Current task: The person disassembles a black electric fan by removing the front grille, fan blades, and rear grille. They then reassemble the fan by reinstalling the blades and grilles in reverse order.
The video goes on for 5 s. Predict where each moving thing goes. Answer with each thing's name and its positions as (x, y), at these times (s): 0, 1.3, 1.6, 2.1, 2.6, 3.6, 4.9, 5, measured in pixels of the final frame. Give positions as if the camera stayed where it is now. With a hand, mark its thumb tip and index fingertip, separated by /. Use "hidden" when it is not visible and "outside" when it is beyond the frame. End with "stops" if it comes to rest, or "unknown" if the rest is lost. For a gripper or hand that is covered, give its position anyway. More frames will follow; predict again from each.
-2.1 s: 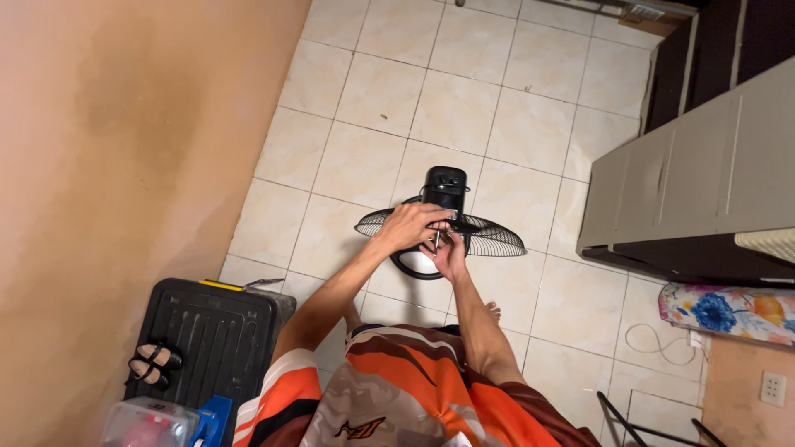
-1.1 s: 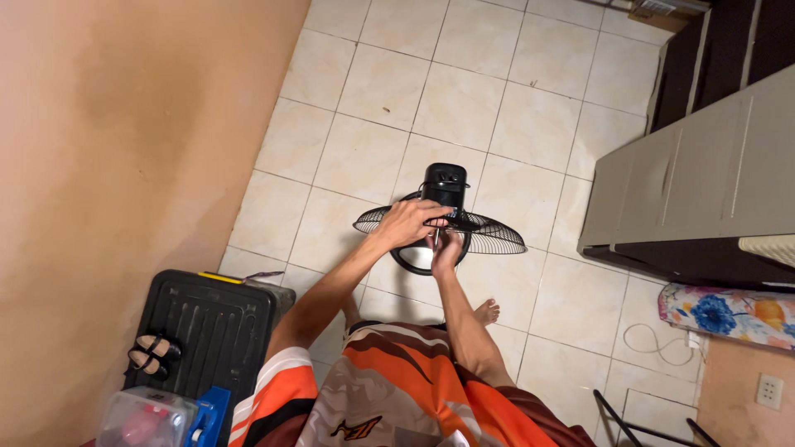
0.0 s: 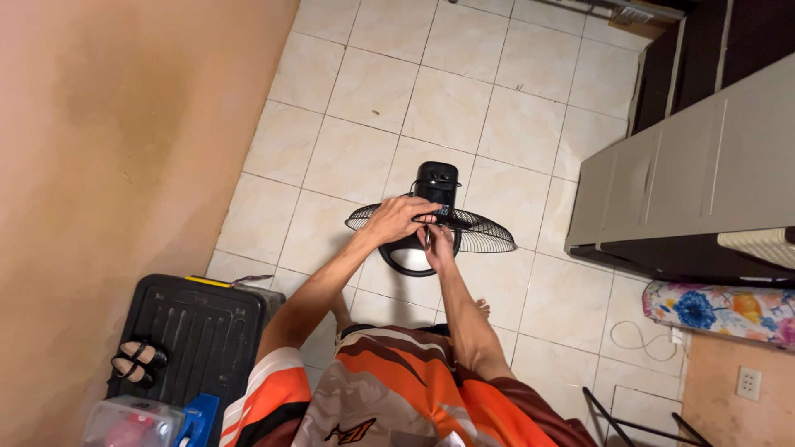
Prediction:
black plastic grille lock nut: (431, 228) (434, 227) (434, 226) (433, 226) (432, 227) (433, 227) (427, 263) (431, 272)
left hand: (424, 222)/(438, 207) (409, 219)/(432, 201) (408, 217)/(432, 200) (410, 215)/(431, 200) (408, 213)/(431, 199) (408, 215)/(431, 199) (397, 222)/(423, 206) (392, 226)/(418, 210)
right hand: (428, 219)/(431, 214) (440, 231)/(449, 226) (446, 226)/(443, 219) (454, 224)/(448, 221) (456, 225)/(439, 222) (449, 223)/(439, 222) (433, 242)/(430, 264) (431, 246)/(433, 270)

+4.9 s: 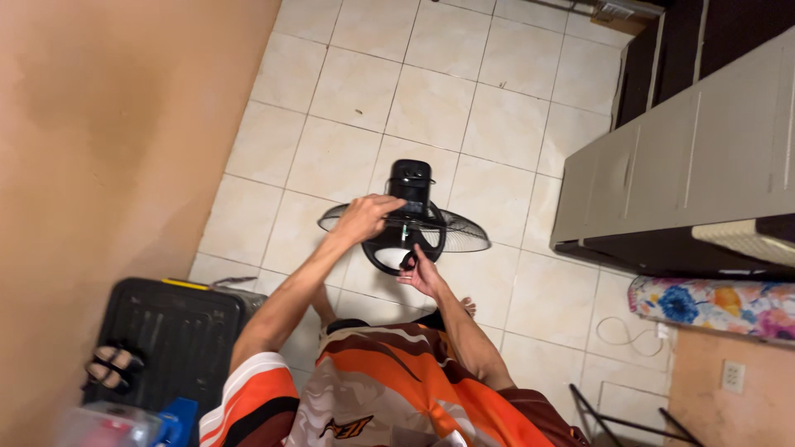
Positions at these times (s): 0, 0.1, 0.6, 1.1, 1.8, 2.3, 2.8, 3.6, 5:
black wire rear fan grille: (405, 225) (401, 226) (412, 269) (512, 336) outside outside outside outside outside
black plastic grille lock nut: (409, 261) (413, 269) (471, 305) (568, 384) outside outside outside outside hidden
left hand: (376, 218)/(402, 202) (372, 222)/(396, 205) (380, 265)/(398, 248) (434, 275)/(442, 267) outside outside outside outside outside
right hand: (415, 239)/(412, 261) (413, 243)/(416, 267) (472, 279)/(463, 294) (553, 371)/(571, 378) outside outside outside outside outside

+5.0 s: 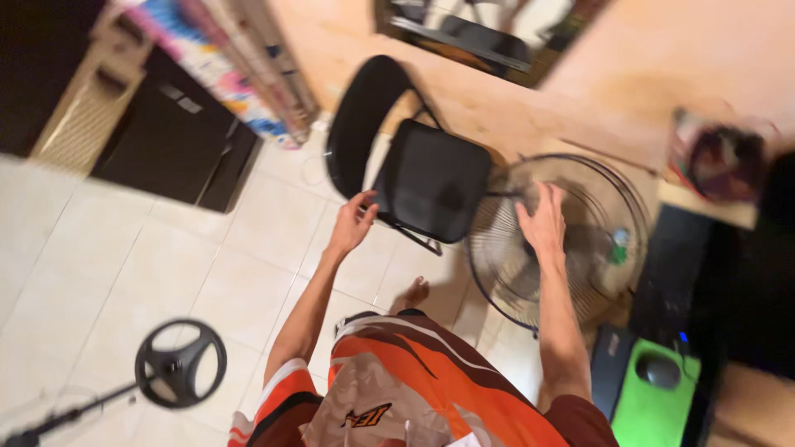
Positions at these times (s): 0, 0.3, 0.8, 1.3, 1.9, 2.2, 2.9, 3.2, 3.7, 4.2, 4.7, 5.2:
black wire rear fan grille: (554, 243) (554, 243) (554, 243) (554, 243) (554, 243) (554, 243) (554, 243) (554, 243) (551, 236) (553, 230) (525, 208) (295, 356)
black plastic grille lock nut: hidden hidden hidden hidden hidden hidden (600, 256) (592, 243) (544, 234) (567, 229) (666, 263) (551, 212)
left hand: (377, 206)/(375, 192) (252, 282)/(252, 270) outside outside outside outside (437, 283)/(446, 276) (500, 234)/(494, 221) (484, 209)/(474, 213) (470, 195)/(470, 205) (405, 207)/(416, 208) (186, 384)/(195, 367)
right hand: (516, 207)/(535, 183) (358, 213)/(352, 205) outside outside (151, 425)/(147, 425) (270, 378)/(268, 376) (567, 301)/(574, 294) (572, 247)/(596, 231) (535, 241)/(548, 223) (556, 238)/(577, 221) (649, 271)/(671, 255) (540, 188)/(545, 196)

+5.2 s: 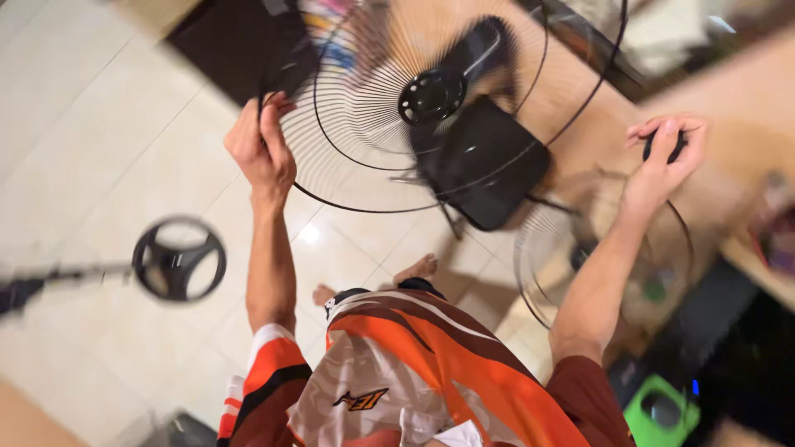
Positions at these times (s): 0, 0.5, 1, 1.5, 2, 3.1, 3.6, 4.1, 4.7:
black wire rear fan grille: (432, 97) (87, 296) (14, 350) outside outside outside outside outside outside
black plastic grille lock nut: (663, 145) (160, 188) (36, 275) (33, 272) (5, 264) outside outside (15, 238) (88, 283)
left hand: (267, 101)/(278, 94) (119, 238)/(88, 239) outside outside outside outside outside outside outside
right hand: (673, 114)/(664, 130) (179, 206)/(133, 170) (54, 270)/(35, 275) (56, 262)/(28, 270) (19, 257)/(1, 259) outside outside (27, 232)/(13, 231) (90, 264)/(98, 267)

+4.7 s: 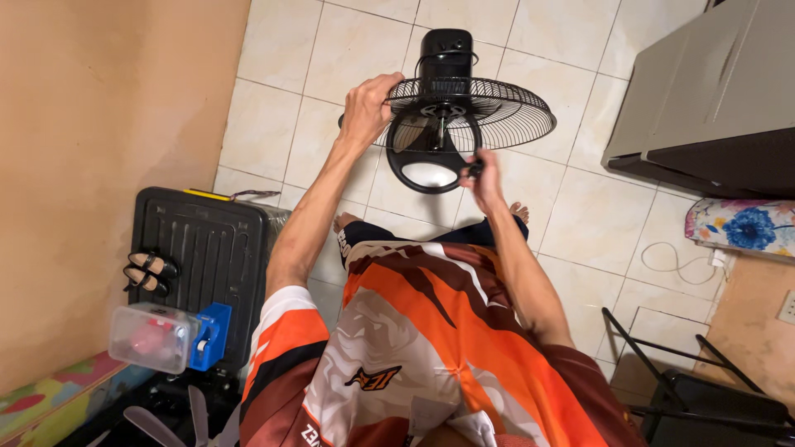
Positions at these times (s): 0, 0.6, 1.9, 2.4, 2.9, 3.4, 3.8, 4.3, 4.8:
black plastic grille lock nut: (476, 168) (444, 147) (444, 118) (446, 120) (446, 118) (446, 121) (452, 118) (454, 121) (452, 125)
right hand: (483, 149)/(479, 153) (463, 135)/(436, 139) (453, 119)/(443, 121) (459, 117)/(432, 122) (457, 119)/(429, 122) (458, 130)/(463, 125) (463, 128)/(470, 122) (455, 123)/(468, 118) (439, 121)/(464, 118)

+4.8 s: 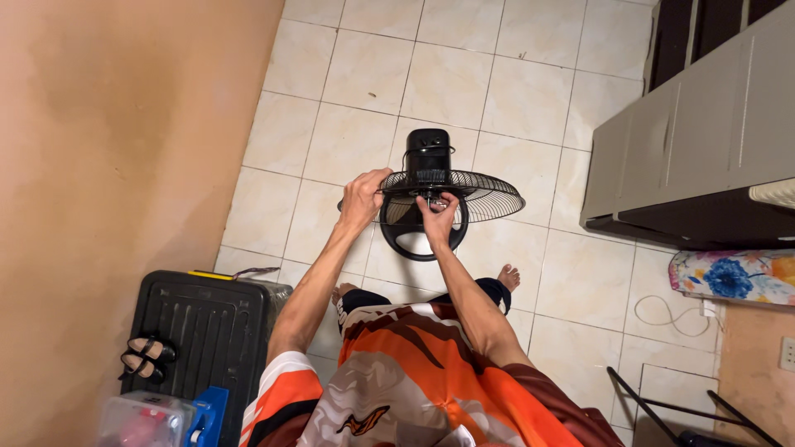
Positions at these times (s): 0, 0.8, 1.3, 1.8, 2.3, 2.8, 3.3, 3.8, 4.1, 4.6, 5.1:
right hand: (419, 197)/(441, 192) (434, 193)/(415, 196) (432, 192)/(429, 201) (432, 195)/(410, 197) (428, 195)/(431, 205) (441, 190)/(413, 195) (430, 194)/(426, 202) (440, 192)/(412, 196) stops

